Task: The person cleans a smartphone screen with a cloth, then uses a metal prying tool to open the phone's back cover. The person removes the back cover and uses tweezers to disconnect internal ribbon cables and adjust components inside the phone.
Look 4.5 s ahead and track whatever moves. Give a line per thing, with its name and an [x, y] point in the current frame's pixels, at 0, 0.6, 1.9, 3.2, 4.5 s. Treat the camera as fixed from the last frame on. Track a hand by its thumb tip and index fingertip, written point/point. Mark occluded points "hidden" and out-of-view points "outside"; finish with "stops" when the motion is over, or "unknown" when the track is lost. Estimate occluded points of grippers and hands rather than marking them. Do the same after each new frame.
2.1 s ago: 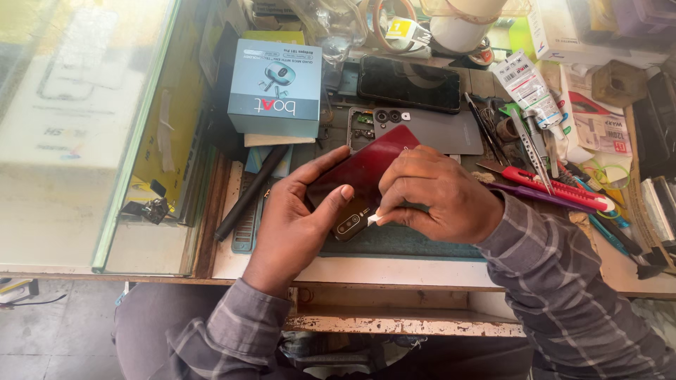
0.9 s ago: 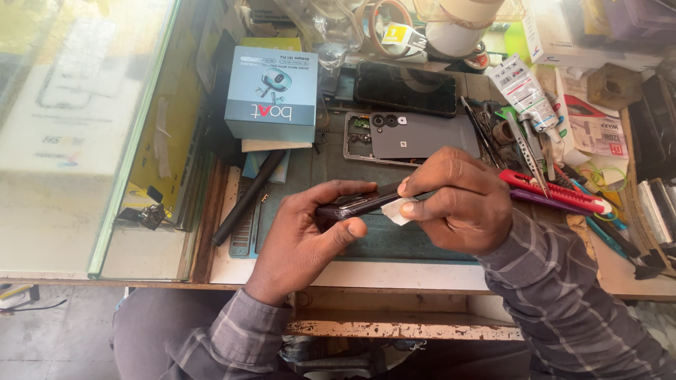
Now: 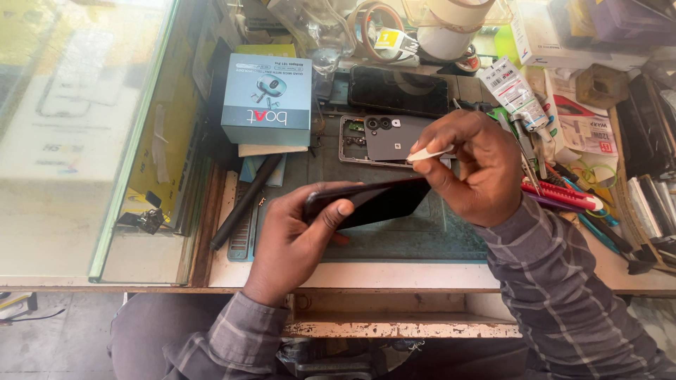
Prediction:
red and black smartphone: [372, 201] [357, 203] [362, 201] [364, 202] [402, 119]
small piece of masking tape: [426, 154] [396, 243] hidden [388, 281] [388, 281]
left hand: [351, 205]/[360, 187] [345, 195]/[344, 187] [349, 197]/[344, 190] [352, 202]/[348, 192] [353, 204]/[348, 166]
right hand: [419, 164]/[437, 148] [410, 245]/[417, 235] [390, 289]/[413, 261] [386, 228]/[413, 203] [406, 169]/[428, 93]

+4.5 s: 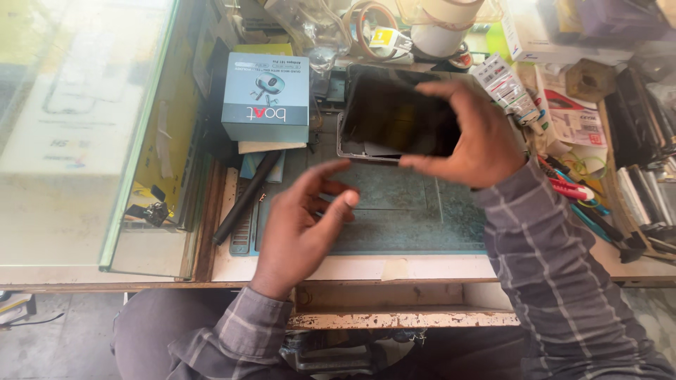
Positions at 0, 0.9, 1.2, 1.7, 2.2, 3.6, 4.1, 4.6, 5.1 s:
red and black smartphone: [401, 114] [393, 80] stops
purple cleaning brush: [466, 187] [466, 187] [466, 187] [466, 187] [497, 180] [550, 135] stops
left hand: [356, 196]/[350, 160] [370, 213]/[367, 193] [371, 215]/[369, 195] [373, 217]/[371, 197] [377, 226]/[377, 204] [379, 229]/[378, 208] [383, 237]/[383, 213] [388, 237]/[387, 212] [386, 235]/[388, 210]
right hand: [406, 163]/[426, 88] [397, 112]/[397, 62] [399, 114]/[399, 62] [422, 104]/[425, 55] [497, 190]/[496, 175] [466, 200]/[468, 188] [476, 241]/[481, 234] [552, 281]/[566, 280] [635, 284]/[625, 279]

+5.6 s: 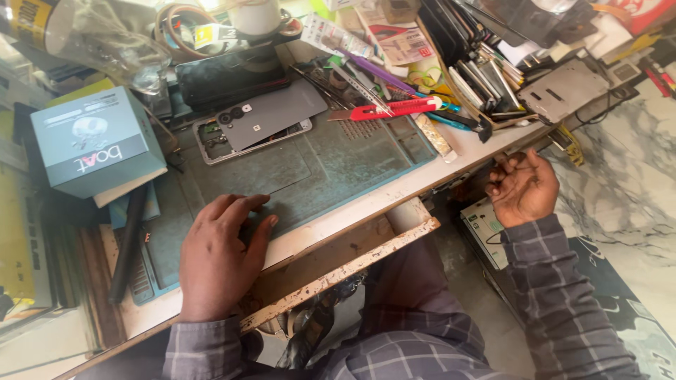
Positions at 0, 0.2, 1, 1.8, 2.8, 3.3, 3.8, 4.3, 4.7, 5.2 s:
worn wooden drawer with black pull strap: [481, 169] [480, 171] [528, 202] [511, 195] stops
right hand: [535, 149]/[515, 163] [545, 154]/[528, 173] [611, 208]/[588, 231] [554, 174]/[565, 172] [492, 199]/[519, 182] [492, 205]/[511, 172] [523, 174]/[537, 161] [543, 162]/[549, 148] [536, 166]/[549, 150] [520, 180]/[536, 161]

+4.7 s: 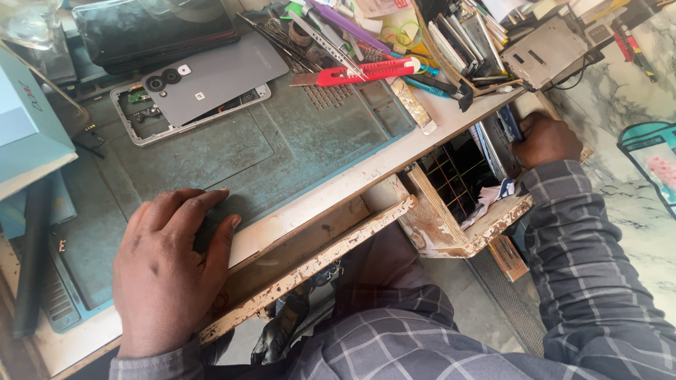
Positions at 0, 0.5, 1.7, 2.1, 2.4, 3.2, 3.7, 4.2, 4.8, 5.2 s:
worn wooden drawer with black pull strap: [492, 178] [492, 178] [492, 178] [492, 178] [492, 178] [502, 164] [468, 166] stops
white smartphone: hidden hidden [502, 133] [535, 136] [591, 199] [538, 209] [507, 156] [338, 146] [241, 195] [215, 220]
left hand: [234, 222]/[221, 196] [231, 222]/[218, 196] [235, 223]/[222, 197] [233, 225]/[220, 198] [237, 226]/[225, 200] [235, 225]/[224, 201] [235, 227]/[223, 205] [290, 271]/[249, 215] [160, 245]/[142, 229] [125, 241]/[120, 195]
right hand: [511, 146]/[523, 130] [495, 160]/[510, 141] [495, 157]/[516, 146] [555, 131]/[551, 122] [604, 188]/[571, 192] [515, 193]/[505, 207] [536, 159]/[496, 170] [356, 157]/[346, 114] [280, 193]/[283, 162] [290, 217]/[258, 169]

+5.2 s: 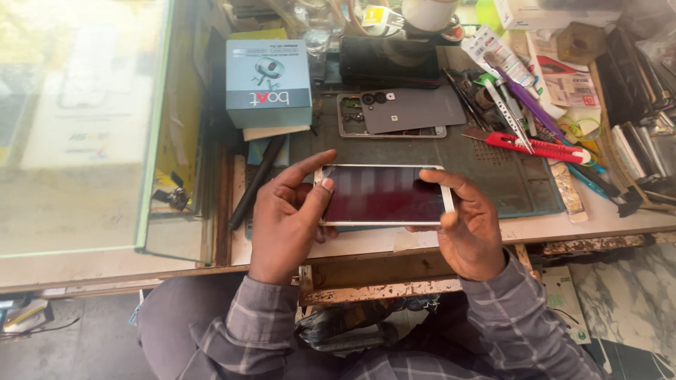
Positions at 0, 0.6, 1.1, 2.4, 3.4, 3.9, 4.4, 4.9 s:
white smartphone: [384, 195] [388, 199] [388, 198] [372, 196] [375, 202] [378, 205] [384, 210] [385, 209]
tape-wrapped metal prying tool: [567, 191] [567, 191] [567, 191] [567, 191] [636, 190] [573, 173] [486, 249] [472, 247]
left hand: [328, 184]/[332, 156] [319, 173]/[337, 174] [333, 179]/[336, 155] [348, 202]/[341, 192] [357, 209]/[347, 199] [361, 213]/[349, 203] [364, 216]/[352, 205] [363, 218]/[351, 207]
right hand: [444, 213]/[425, 173] [456, 219]/[425, 184] [440, 213]/[432, 168] [437, 203]/[445, 170] [643, 198]/[644, 197] [581, 182]/[574, 168] [446, 234]/[462, 224] [436, 234]/[440, 220]

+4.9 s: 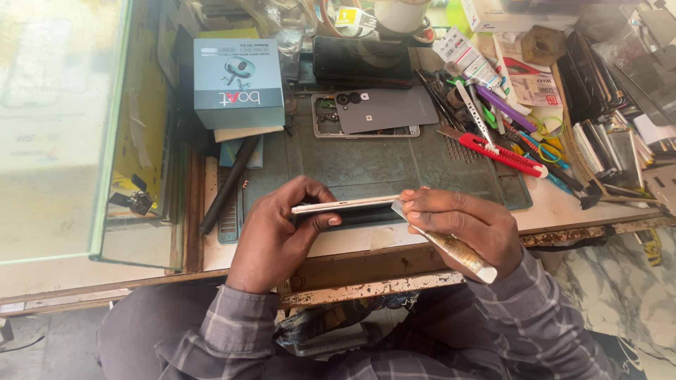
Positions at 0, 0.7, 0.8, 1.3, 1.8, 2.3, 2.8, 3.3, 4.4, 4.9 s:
white smartphone: [361, 208] [361, 208] [360, 207] [357, 216] [349, 213] [341, 212] [350, 211] [360, 215] [369, 198] [383, 191]
tape-wrapped metal prying tool: [447, 243] [404, 263] [397, 267] [407, 252] [378, 269] [370, 263] [386, 260] [447, 256] [477, 227] [469, 190]
left hand: [340, 218]/[327, 207] [339, 221]/[325, 208] [339, 220]/[325, 208] [336, 223]/[325, 214] [330, 224]/[325, 212] [334, 224]/[324, 213] [337, 221]/[323, 209] [342, 221]/[326, 211] [363, 199]/[350, 173] [389, 210]/[395, 165]
right hand: [413, 231]/[415, 218] [389, 226]/[387, 215] [381, 224]/[386, 216] [377, 230]/[379, 215] [354, 246]/[348, 233] [342, 234]/[346, 229] [352, 237]/[359, 230] [410, 227]/[420, 220] [431, 207]/[444, 207] [425, 190]/[435, 184]

